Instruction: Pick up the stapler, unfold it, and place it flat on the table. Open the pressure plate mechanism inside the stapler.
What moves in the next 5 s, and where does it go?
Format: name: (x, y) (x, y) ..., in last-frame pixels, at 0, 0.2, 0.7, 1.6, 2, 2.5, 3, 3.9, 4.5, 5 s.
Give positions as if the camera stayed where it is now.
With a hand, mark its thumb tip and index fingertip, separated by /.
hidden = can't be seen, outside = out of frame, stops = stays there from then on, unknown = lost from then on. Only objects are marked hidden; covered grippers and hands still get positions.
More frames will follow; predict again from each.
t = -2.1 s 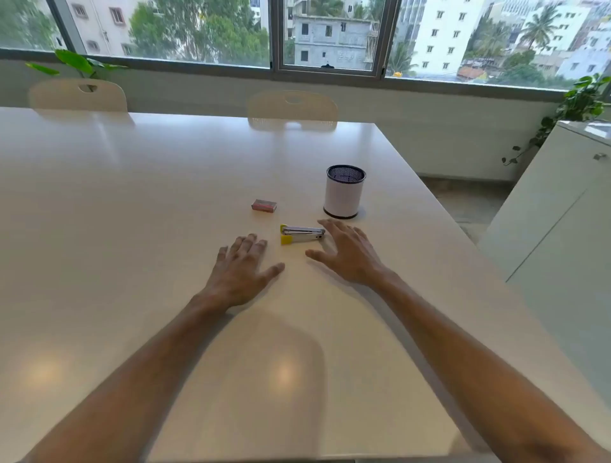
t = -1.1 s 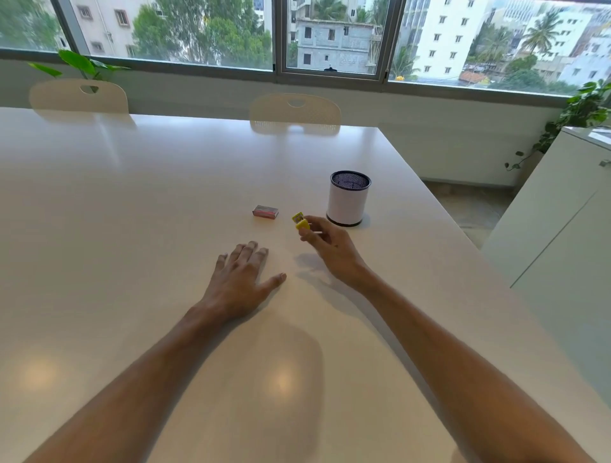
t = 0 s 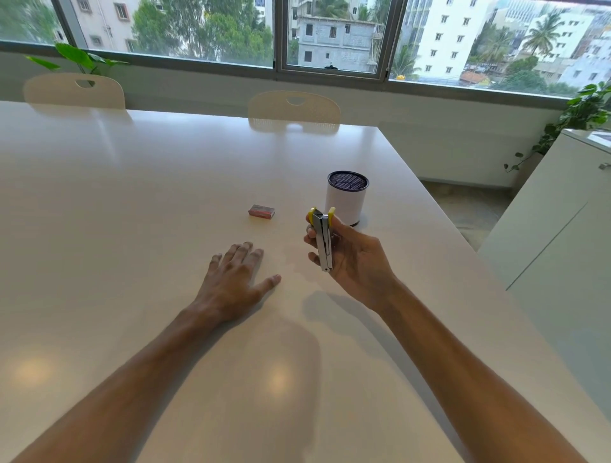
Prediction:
yellow and silver stapler: (323, 238) (321, 240) (311, 251) (298, 252) (299, 257) (298, 258) (283, 258) (285, 276) (288, 278) (290, 277)
left hand: (275, 274)/(260, 246) (278, 274)/(263, 245) (289, 260)/(286, 246) (296, 261)/(299, 251) (297, 267)/(301, 258) (297, 269)/(295, 257) (275, 250)/(272, 245) (264, 281)/(260, 272) (290, 288)/(286, 265) (302, 279)/(303, 277)
right hand: (330, 218)/(305, 220) (329, 218)/(300, 223) (326, 228)/(298, 228) (299, 243)/(294, 234) (301, 254)/(298, 244) (297, 257)/(302, 250) (316, 250)/(315, 243) (331, 280)/(325, 275) (328, 276)/(328, 275) (322, 283)/(316, 278)

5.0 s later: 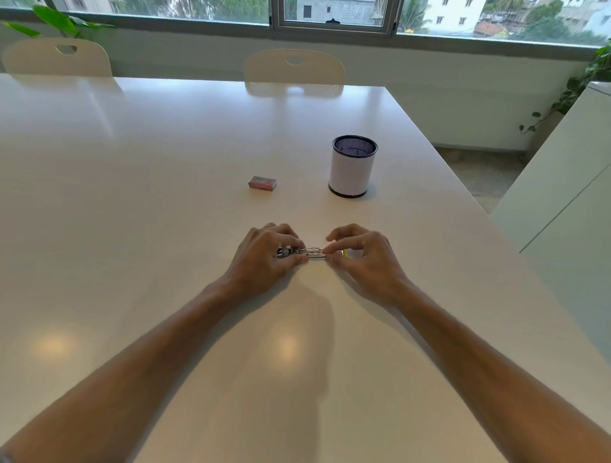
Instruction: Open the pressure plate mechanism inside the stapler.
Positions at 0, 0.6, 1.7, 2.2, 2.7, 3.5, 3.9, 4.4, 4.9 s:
left hand: (307, 254)/(308, 251) (312, 253)/(307, 248) (316, 254)/(305, 253) (316, 255)/(305, 251) (317, 255)/(304, 251) (318, 254)/(305, 251) (315, 258)/(306, 254) (313, 263)/(309, 248) (308, 269)/(307, 253)
right hand: (329, 257)/(322, 252) (316, 260)/(303, 236) (348, 259)/(339, 255) (342, 254)/(333, 250) (336, 264)/(321, 256) (334, 272)/(316, 254) (314, 253)/(304, 253) (315, 259)/(302, 256) (308, 264)/(303, 264)

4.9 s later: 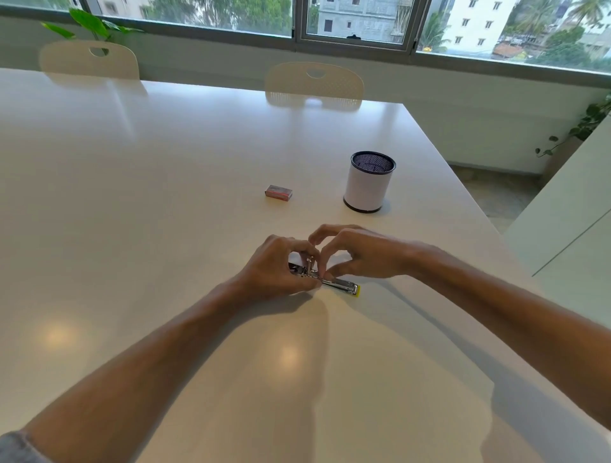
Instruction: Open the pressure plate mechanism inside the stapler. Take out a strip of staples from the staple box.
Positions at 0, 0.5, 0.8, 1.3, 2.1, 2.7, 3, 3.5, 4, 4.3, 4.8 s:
yellow and silver stapler: (306, 272) (307, 273) (307, 265) (308, 258) (310, 250) (307, 246) (310, 255) stops
small red staple box: (279, 193) (279, 193) (279, 193) (279, 193) (279, 193) (279, 193) (279, 191) (281, 191) (300, 217) (311, 229) (314, 237)
left hand: (320, 282)/(321, 266) (320, 283)/(320, 263) (324, 275)/(319, 254) (322, 268)/(319, 248) (324, 266)/(319, 246) (326, 258)/(316, 243) (304, 230)/(307, 235) (276, 218)/(281, 216) (277, 218)/(297, 199) (295, 231)/(310, 217) (302, 238)/(312, 223)
right hand: (321, 277)/(315, 277) (323, 251)/(321, 252) (333, 240)/(331, 236) (341, 224)/(339, 215) (375, 160)/(380, 150) (291, 190)/(298, 177) (279, 195)/(292, 183) (285, 199)/(293, 189) (305, 229)/(309, 209) (317, 240)/(320, 219) (348, 231)/(344, 215)

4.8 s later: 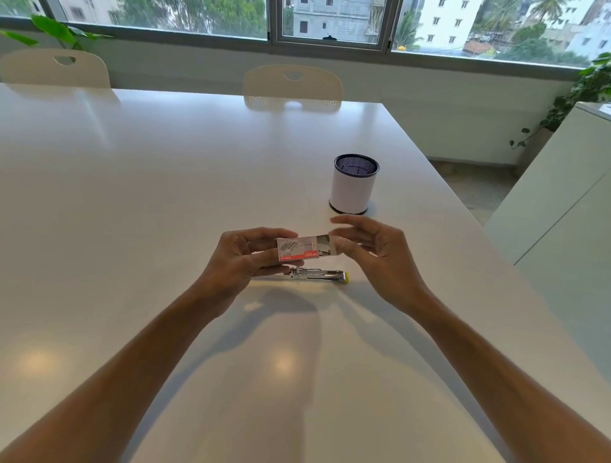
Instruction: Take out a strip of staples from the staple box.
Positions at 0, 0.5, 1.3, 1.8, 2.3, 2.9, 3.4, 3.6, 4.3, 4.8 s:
small red staple box: (301, 248) (306, 252) (312, 266) (311, 262) (315, 261) (315, 260) (317, 259) (315, 257) stops
strip of staples: hidden hidden hidden hidden hidden hidden (340, 244) (347, 232) hidden hidden
left hand: (289, 250)/(299, 234) (294, 254)/(303, 239) (299, 266)/(309, 252) (297, 264)/(309, 251) (294, 270)/(312, 250) (306, 277)/(311, 248) (306, 275)/(311, 248) (303, 274)/(309, 245) (303, 271)/(307, 242) (310, 270)/(311, 243)
right hand: (336, 239)/(330, 224) (338, 250)/(326, 245) (335, 269)/(327, 260) (337, 260)/(325, 254) (335, 260)/(334, 258) (340, 256)/(338, 255) (345, 243)/(346, 246) (354, 232)/(352, 227) (340, 248)/(332, 251) (337, 251)/(328, 256)

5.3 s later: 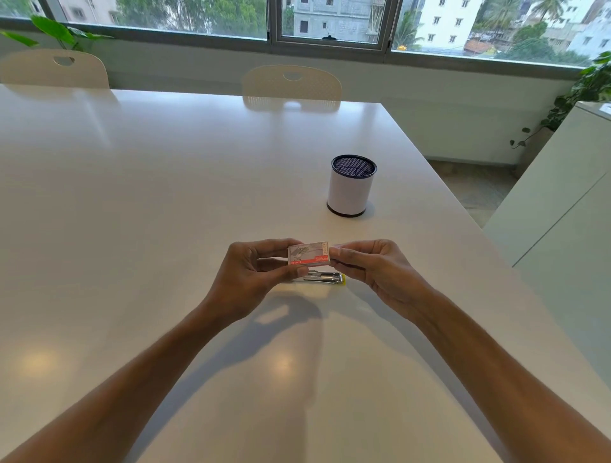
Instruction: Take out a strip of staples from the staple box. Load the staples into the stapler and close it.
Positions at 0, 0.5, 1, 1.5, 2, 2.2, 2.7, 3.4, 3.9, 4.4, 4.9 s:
yellow and silver stapler: (311, 277) (311, 277) (311, 277) (311, 277) (311, 277) (311, 277) (291, 273) (290, 272) (291, 273) (299, 276) (318, 279)
small red staple box: (308, 253) (282, 234) (264, 220) (259, 207) stops
strip of staples: hidden (331, 249) (335, 244) (335, 243) (316, 263) (312, 267) (308, 272) (308, 274) hidden hidden hidden
left hand: (305, 270)/(310, 243) (280, 247)/(279, 227) (263, 224)/(257, 212) (257, 209)/(255, 199) (257, 223)/(249, 208) (272, 246)/(269, 241) (303, 278)/(304, 270) (304, 279)/(305, 276) (300, 280)/(301, 277) (295, 269)/(300, 257) (308, 277)/(317, 272)
right hand: (336, 251)/(324, 253) (337, 255)/(331, 247) (340, 250)/(338, 239) (339, 247)/(338, 239) (319, 265)/(317, 260) (313, 269)/(312, 265) (310, 274)/(309, 268) (307, 280)/(305, 264) (320, 285)/(313, 278) (342, 285)/(337, 281) (339, 284)/(336, 281)

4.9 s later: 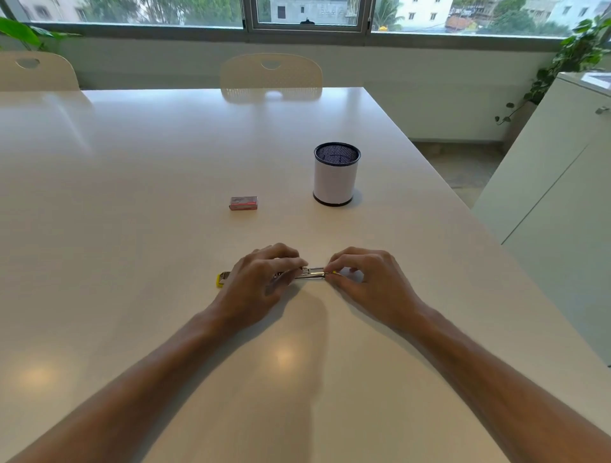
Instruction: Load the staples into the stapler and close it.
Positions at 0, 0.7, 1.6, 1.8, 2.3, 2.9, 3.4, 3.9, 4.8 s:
yellow and silver stapler: (302, 273) (286, 274) (279, 266) (288, 266) (294, 266) (319, 268) (316, 265) (308, 264) (292, 233)
left hand: (297, 271)/(306, 265) (287, 280)/(294, 252) (273, 268)/(265, 257) (286, 263)/(285, 251) (318, 270)/(300, 243) (318, 280)/(329, 265) (325, 291)/(331, 265) (245, 266)/(248, 247) (251, 264)/(248, 244)
right hand: (329, 275)/(326, 273) (328, 276)/(325, 254) (325, 267)/(327, 259) (322, 266)/(327, 259) (313, 263)/(320, 256) (311, 273)/(305, 254) (322, 267)/(313, 242) (295, 272)/(292, 246) (284, 250)/(298, 203)

